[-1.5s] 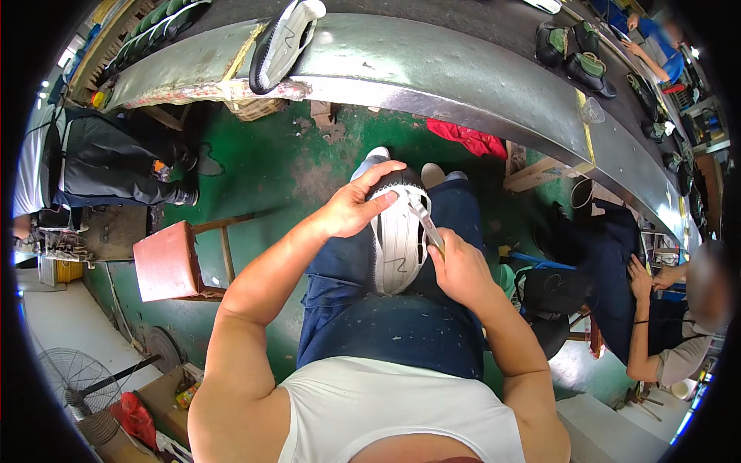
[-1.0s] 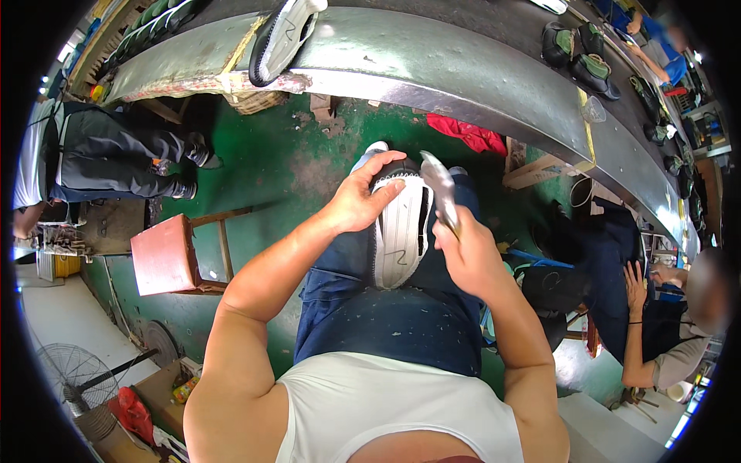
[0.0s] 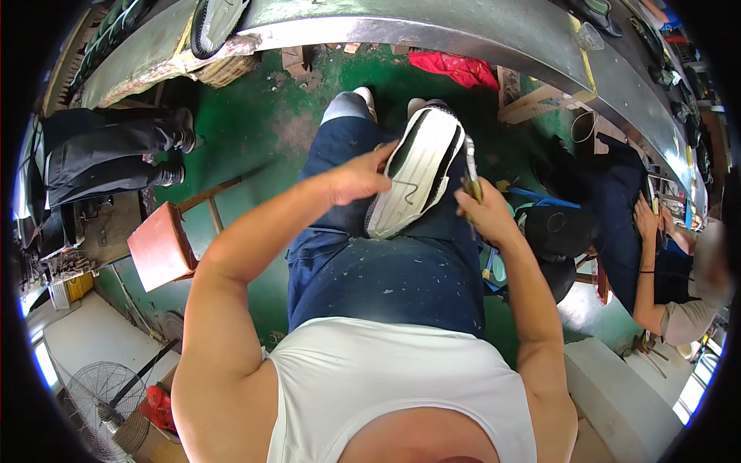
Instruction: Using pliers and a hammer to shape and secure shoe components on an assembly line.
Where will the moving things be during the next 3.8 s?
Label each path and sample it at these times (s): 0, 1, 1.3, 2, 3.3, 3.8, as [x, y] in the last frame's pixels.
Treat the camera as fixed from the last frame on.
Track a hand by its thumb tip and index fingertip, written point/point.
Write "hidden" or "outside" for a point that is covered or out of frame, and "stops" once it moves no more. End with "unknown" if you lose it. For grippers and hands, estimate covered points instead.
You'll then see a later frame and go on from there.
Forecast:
metal lasting pliers with hammer head: [472, 176] [446, 184] [454, 177] [451, 160] [452, 178] [432, 178]
left hand: [391, 190]/[411, 148] [394, 159]/[393, 148] [413, 175]/[424, 148] [400, 195]/[382, 159] [415, 166]/[408, 166] [414, 142]/[415, 129]
right hand: [458, 207]/[461, 192] [456, 208]/[460, 179] [461, 200]/[465, 186] [453, 184]/[461, 184] [463, 207]/[467, 187] [432, 201]/[438, 197]

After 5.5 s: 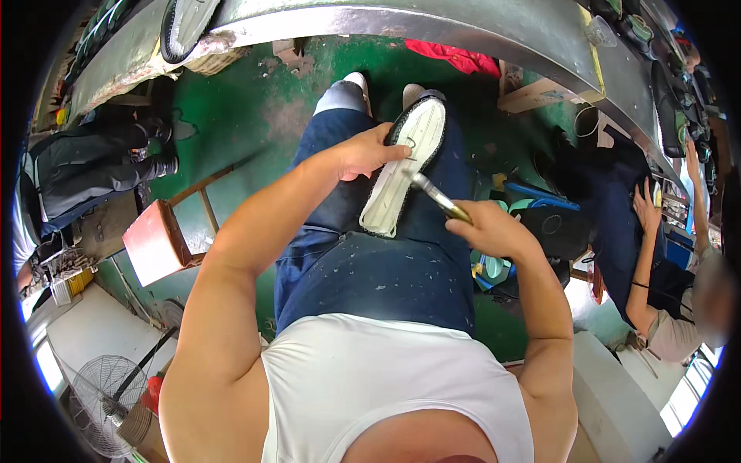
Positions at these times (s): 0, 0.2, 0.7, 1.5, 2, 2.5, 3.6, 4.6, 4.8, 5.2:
metal lasting pliers with hammer head: [438, 197] [413, 205] [432, 224] [437, 193] [460, 193] [454, 184] [456, 177] [381, 189] [377, 188] [377, 133]
black shoe on green last, marked 2: [404, 166] [405, 171] [416, 177] [417, 169] [376, 119] outside outside outside outside hidden
black shoe on green last, marked 2: [188, 25] [188, 25] [188, 25] [188, 25] [188, 25] [188, 25] [206, 6] [335, 188] [333, 190] [345, 169]
left hand: [411, 151]/[409, 140] [414, 155]/[412, 143] [405, 192]/[401, 149] [399, 225]/[386, 155] [389, 90]/[382, 90] outside outside [325, 157]/[321, 108] [319, 151]/[323, 108] [332, 106]/[339, 88]
right hand: [449, 225]/[458, 224] [430, 228]/[435, 206] [442, 247]/[447, 236] [441, 220]/[444, 219] [466, 202]/[450, 209] [462, 191]/[443, 203] [465, 185]/[445, 200] [380, 230]/[370, 212] [374, 223]/[364, 219] [379, 154]/[383, 145]

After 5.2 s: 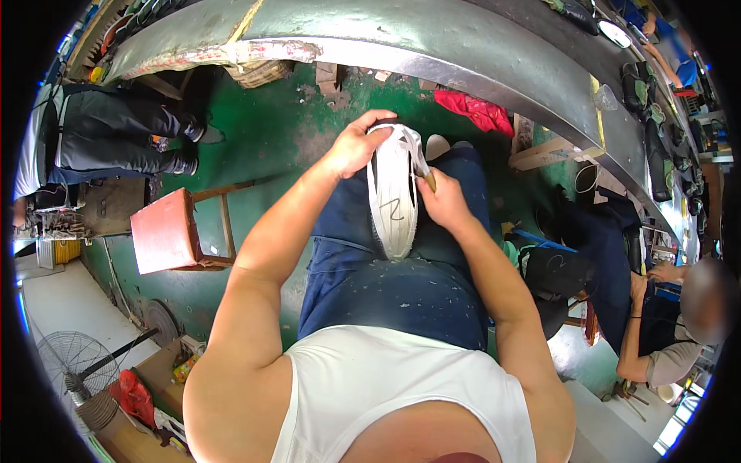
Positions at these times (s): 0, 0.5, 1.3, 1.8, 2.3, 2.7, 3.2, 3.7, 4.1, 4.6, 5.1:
metal lasting pliers with hammer head: [421, 166] [441, 181] [443, 265] [443, 265] [443, 265] [443, 265] [443, 265] [443, 265] [443, 265] [443, 265] [431, 259]
black shoe on green last, marked 2: [394, 191] [395, 195] [450, 212] [436, 222] [454, 221] [472, 178] [453, 182] [447, 190] [450, 176] [458, 154] [450, 134]
left hand: [390, 134]/[397, 121] [392, 133]/[390, 120] [430, 242]/[462, 192] [417, 186]/[416, 170] [443, 184]/[436, 157] [461, 209]/[479, 163] [443, 207]/[454, 172] [435, 205]/[447, 189] [445, 196]/[447, 159] [446, 184]/[451, 133] [446, 151]/[435, 109]
right hand: [422, 184]/[424, 177] [425, 194]/[421, 193] [460, 201]/[437, 202] [450, 212]/[429, 208] [469, 218]/[450, 214] [473, 189]/[464, 200] [475, 182]/[483, 165] [463, 193]/[471, 177] [456, 198]/[473, 152] [455, 178]/[477, 127] [452, 264]/[465, 234]

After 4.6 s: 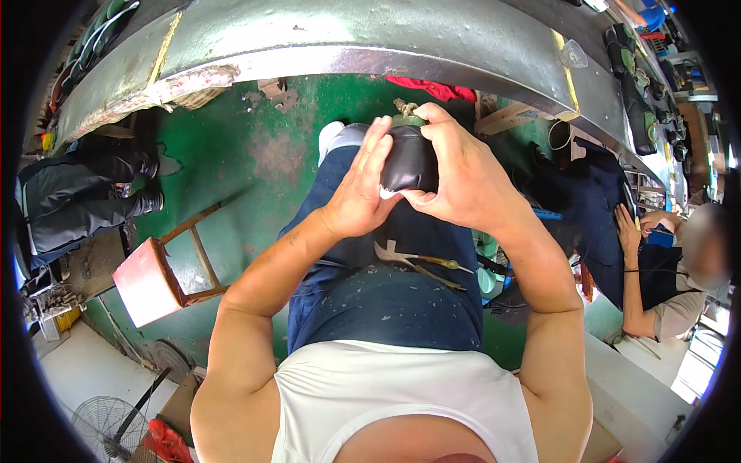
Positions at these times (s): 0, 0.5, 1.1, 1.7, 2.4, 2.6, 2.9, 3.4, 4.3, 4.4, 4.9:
metal lasting pliers with hammer head: [415, 262] [404, 262] [461, 242] [418, 232] [415, 226] [404, 225] [427, 214] [451, 175] [414, 209] [435, 209] [472, 212]
black shoe on green last, marked 2: [409, 156] [396, 132] [393, 199] [408, 203] [409, 208] [403, 201] [404, 202] [403, 195] stops
left hand: [403, 186]/[395, 135] [396, 153]/[376, 105] [369, 183]/[374, 187] [389, 243]/[383, 182] [379, 198]/[390, 189] [365, 184]/[381, 187] [371, 191]/[375, 182] [394, 202]/[401, 171] [387, 243]/[369, 187] [382, 240]/[371, 183] [444, 153]/[427, 96]
right hand: [409, 186]/[423, 126] [427, 265]/[435, 233] [466, 277]/[457, 264] [441, 241]/[440, 222] [441, 251]/[444, 236] [427, 248]/[429, 234] [436, 234]/[436, 211] [451, 200]/[454, 196] [423, 231]/[428, 227] [434, 234]/[434, 230] [459, 231]/[455, 222]

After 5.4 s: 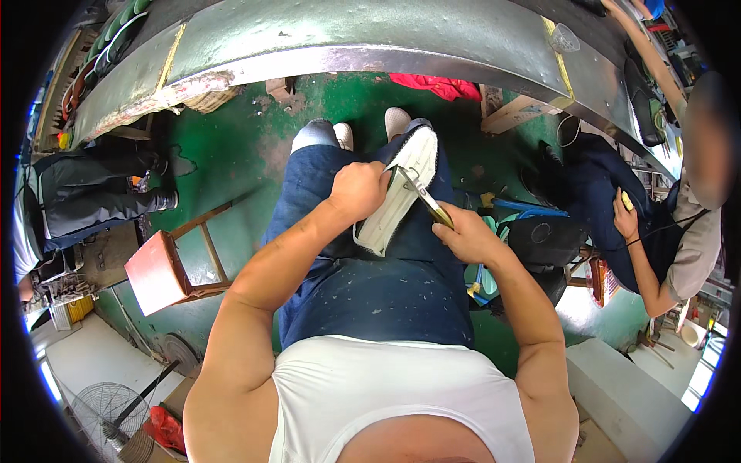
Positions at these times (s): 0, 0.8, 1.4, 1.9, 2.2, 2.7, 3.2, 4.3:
metal lasting pliers with hammer head: [426, 198] [419, 186] [435, 194] [450, 185] [416, 214] [428, 231] [424, 251] [471, 77]
black shoe on green last, marked 2: [397, 188] [396, 195] [395, 195] [397, 191] [400, 195] [402, 197] [409, 191] [324, 155]
left hand: [387, 176]/[379, 178] [387, 154]/[400, 159] [407, 160]/[401, 157] [418, 166]/[396, 160] [416, 167]/[406, 164] [414, 187]/[395, 163] [407, 205]/[384, 159] [333, 104]/[329, 97]
right hand: [437, 226]/[436, 213] [422, 204]/[432, 204] [440, 207]/[427, 219] [456, 203]/[461, 216] [429, 232]/[441, 218] [435, 247]/[440, 245] [436, 264]/[446, 268] [475, 99]/[485, 81]

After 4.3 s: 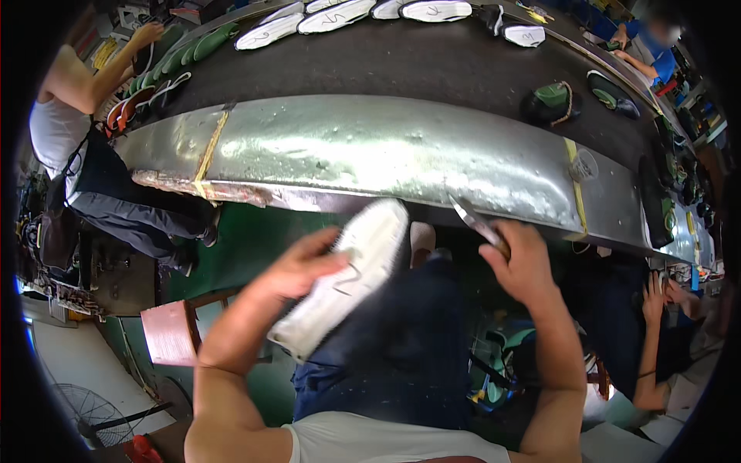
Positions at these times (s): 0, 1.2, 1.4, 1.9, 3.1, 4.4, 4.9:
metal lasting pliers with hammer head: [479, 226] [469, 119] [469, 122] [452, 46] [383, 3] [454, 344] [411, 338]
black shoe on green last, marked 2: [344, 278] [430, 62] stops
black shoe on green last, marked 5: [337, 16] [337, 16] [353, 18] [316, 35] [253, 158] [246, 136] [246, 136]
black shoe on green last, marked 5: [328, 3] [328, 3] [328, 3] [328, 3] [350, 1] [396, 333] [360, 338]
left hand: [353, 255]/[352, 234] [337, 10]/[306, 3] [338, 21]/[305, 17] [299, 41]/[298, 57] [219, 190]/[201, 187] [431, 321]/[415, 273] [369, 293]/[372, 252]
right hand: [481, 249]/[492, 227] [471, 133]/[485, 114] [473, 136]/[487, 117] [451, 74]/[452, 65] [378, 6]/[379, 10] [443, 364]/[436, 358] [411, 371]/[410, 351]

